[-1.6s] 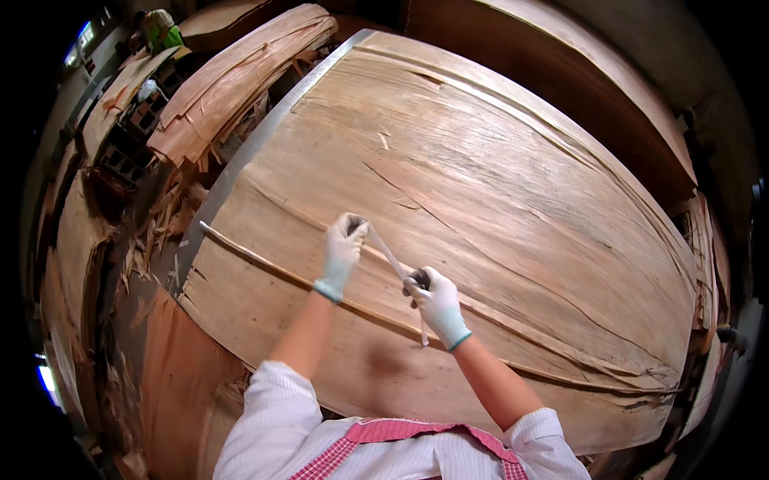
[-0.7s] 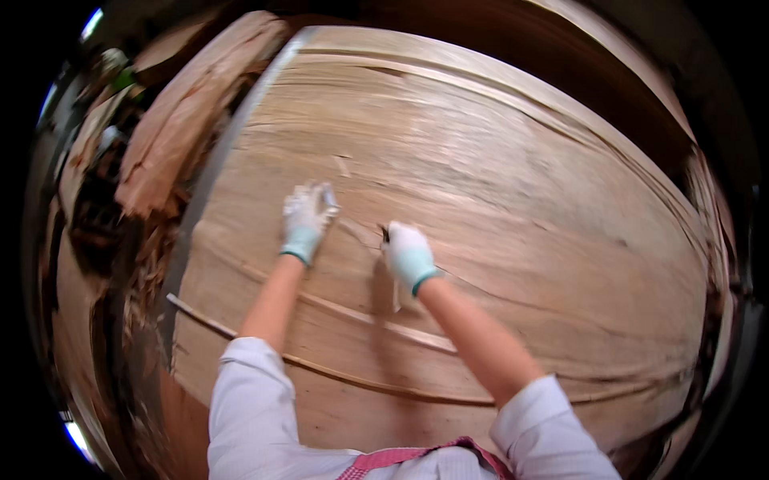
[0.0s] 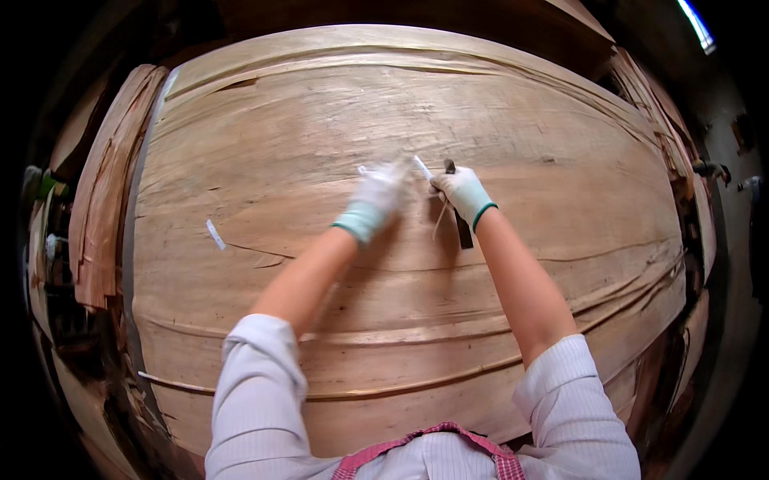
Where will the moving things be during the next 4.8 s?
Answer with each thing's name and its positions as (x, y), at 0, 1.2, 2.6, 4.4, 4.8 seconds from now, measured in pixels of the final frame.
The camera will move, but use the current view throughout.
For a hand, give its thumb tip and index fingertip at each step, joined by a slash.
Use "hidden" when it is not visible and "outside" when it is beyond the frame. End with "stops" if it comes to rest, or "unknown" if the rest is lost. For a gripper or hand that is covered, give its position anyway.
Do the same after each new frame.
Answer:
dark-handled knife: (458, 206) (542, 329) (632, 293) (640, 338) (646, 347)
long thin bamboo stick: (408, 386) (408, 386) (408, 386) (408, 386) (578, 284)
white perforated tape strip: (429, 178) (539, 302) (629, 263) hidden hidden
left hand: (409, 187)/(406, 166) (511, 274)/(514, 256) (610, 265)/(611, 262) (607, 236)/(612, 224) (621, 304)/(628, 295)
right hand: (436, 175)/(437, 184) (542, 298)/(541, 305) (631, 270)/(627, 275) (640, 318)/(639, 320) (645, 345)/(643, 345)

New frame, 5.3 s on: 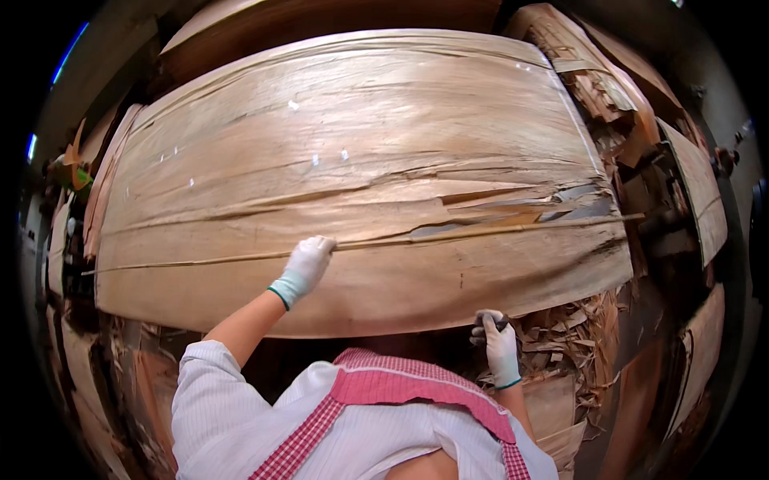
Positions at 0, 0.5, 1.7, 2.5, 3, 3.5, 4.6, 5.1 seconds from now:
dark-handled knife: (495, 324) (482, 295) outside (408, 125) (430, 151) (454, 77) (412, 134) (412, 117)
long thin bamboo stick: (348, 246) (351, 295) (376, 304) stops
white perforated tape strip: hidden hidden hidden (392, 17) (409, 56) (439, 40) (390, 121) (396, 105)
left hand: (329, 252)/(334, 248) (356, 286)/(356, 268) (316, 157)/(307, 145) outside outside outside (365, 93)/(365, 94) (378, 79)/(370, 73)
right hand: (486, 316)/(480, 316) (472, 269)/(467, 274) outside (390, 105)/(390, 109) (425, 149)/(426, 149) (448, 60)/(440, 63) (393, 118)/(392, 125) (400, 101)/(401, 104)

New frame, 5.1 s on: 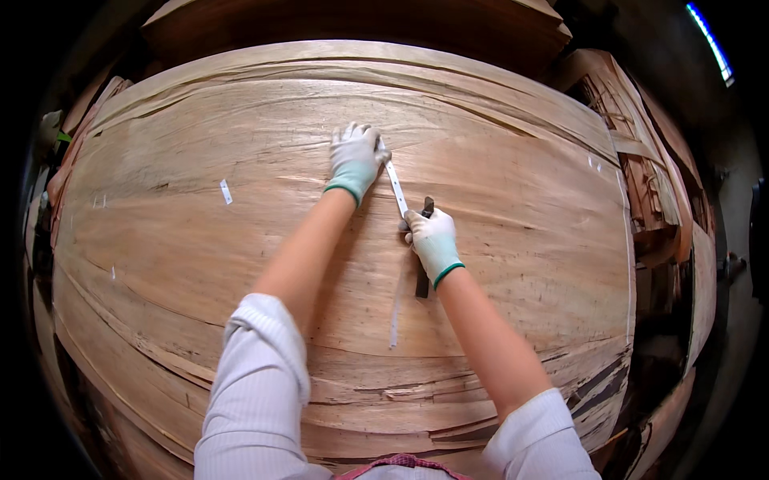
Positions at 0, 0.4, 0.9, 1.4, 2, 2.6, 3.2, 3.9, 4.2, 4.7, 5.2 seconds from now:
dark-handled knife: (424, 247) (496, 186) (525, 161) (616, 318) (431, 440) (459, 414) (561, 346) (574, 405) (495, 443) (273, 440) (235, 356)
white perforated tape strip: (402, 210) (473, 154) (506, 166) (600, 310) (409, 424) (446, 373) (547, 340) (579, 387) (477, 446) (237, 419) (197, 328)
left hand: (383, 147)/(373, 131) (440, 140)/(446, 118) (490, 142)/(493, 129) (472, 230)/(482, 206) (393, 402)/(394, 399) (443, 334)/(445, 314) (500, 359)/(507, 333) (546, 357)/(561, 340) (465, 455)/(473, 441) (225, 411)/(226, 408) (177, 316)/(176, 313)
right hand: (411, 211)/(411, 216) (478, 157)/(476, 164) (501, 138)/(504, 144) (603, 302)/(603, 297) (421, 440)/(424, 439) (453, 386)/(453, 389) (546, 346)/(549, 343) (578, 381)/(577, 382) (477, 442)/(481, 440) (247, 425)/(256, 428) (207, 333)/(219, 335)

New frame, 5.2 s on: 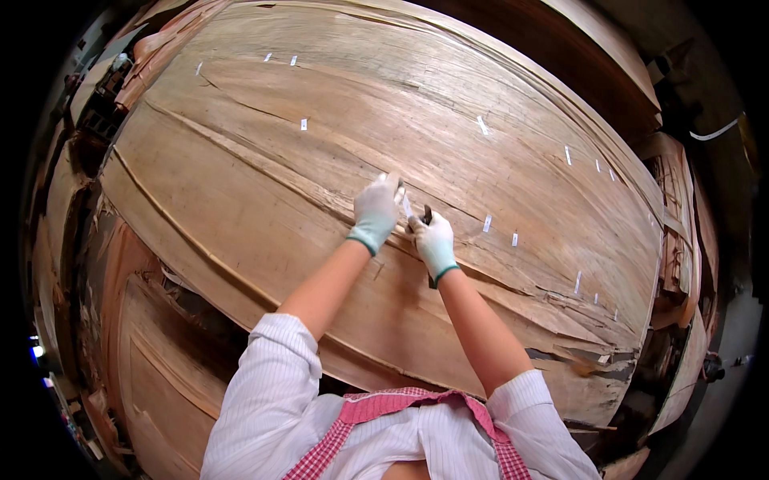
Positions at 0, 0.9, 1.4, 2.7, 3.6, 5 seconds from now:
dark-handled knife: (429, 245) (441, 196) (460, 230) (453, 109) (517, 412) (487, 458)
long thin bamboo stick: (336, 344) (336, 344) (336, 344) (336, 344) (437, 384) (549, 190)
white perforated tape strip: (407, 209) (434, 196) (441, 209) (442, 109) hidden hidden
left hand: (401, 190)/(395, 188) (429, 209)/(429, 192) (433, 220)/(439, 201) (429, 112)/(441, 93) (396, 369)/(402, 362) (568, 344)/(583, 336)
right hand: (410, 217)/(414, 224) (441, 202)/(447, 204) (441, 208)/(446, 215) (441, 111)/(448, 118) (519, 401)/(511, 410) (487, 454)/(483, 455)

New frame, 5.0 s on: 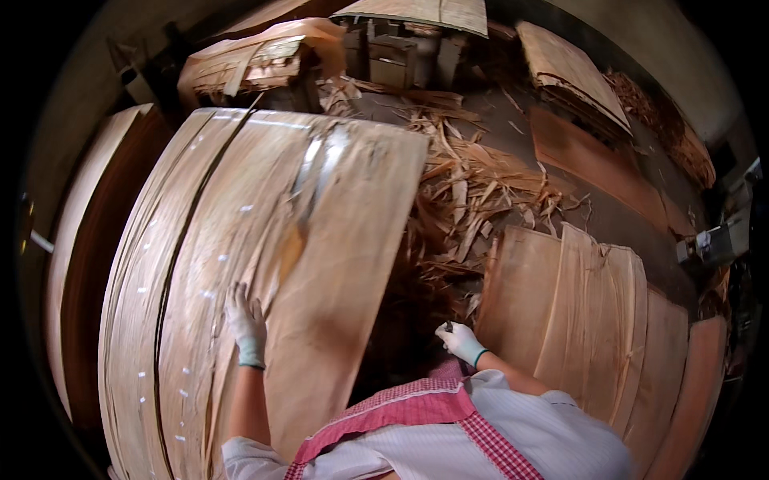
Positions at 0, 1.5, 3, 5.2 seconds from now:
dark-handled knife: (448, 329) hidden outside hidden
long orange veneer strip: (282, 29) (282, 29) outside (342, 206)
left hand: (254, 302)/(242, 286) (402, 103)/(392, 102) (288, 36)/(285, 42) unknown
right hand: (440, 332)/(442, 336) (444, 91)/(445, 91) outside (291, 88)/(292, 99)

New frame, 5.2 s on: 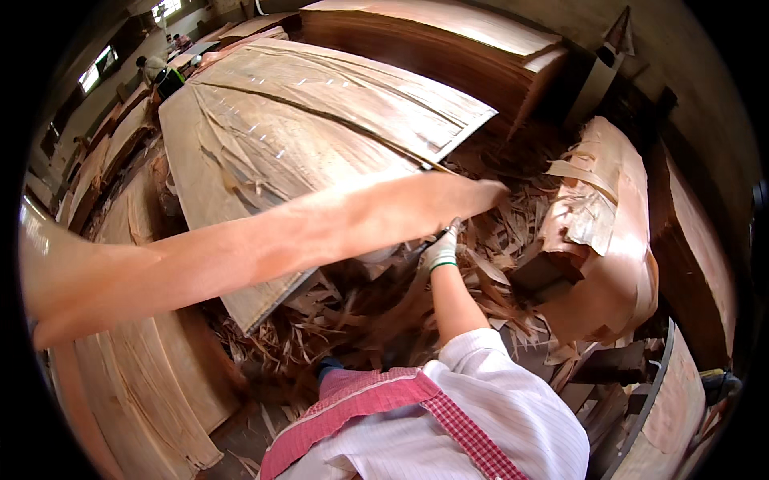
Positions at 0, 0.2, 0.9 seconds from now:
long orange veneer strip: (276, 240) (265, 231) (238, 283)
right hand: (463, 215)/(442, 216) (444, 212)/(431, 213) (307, 255)/(308, 247)

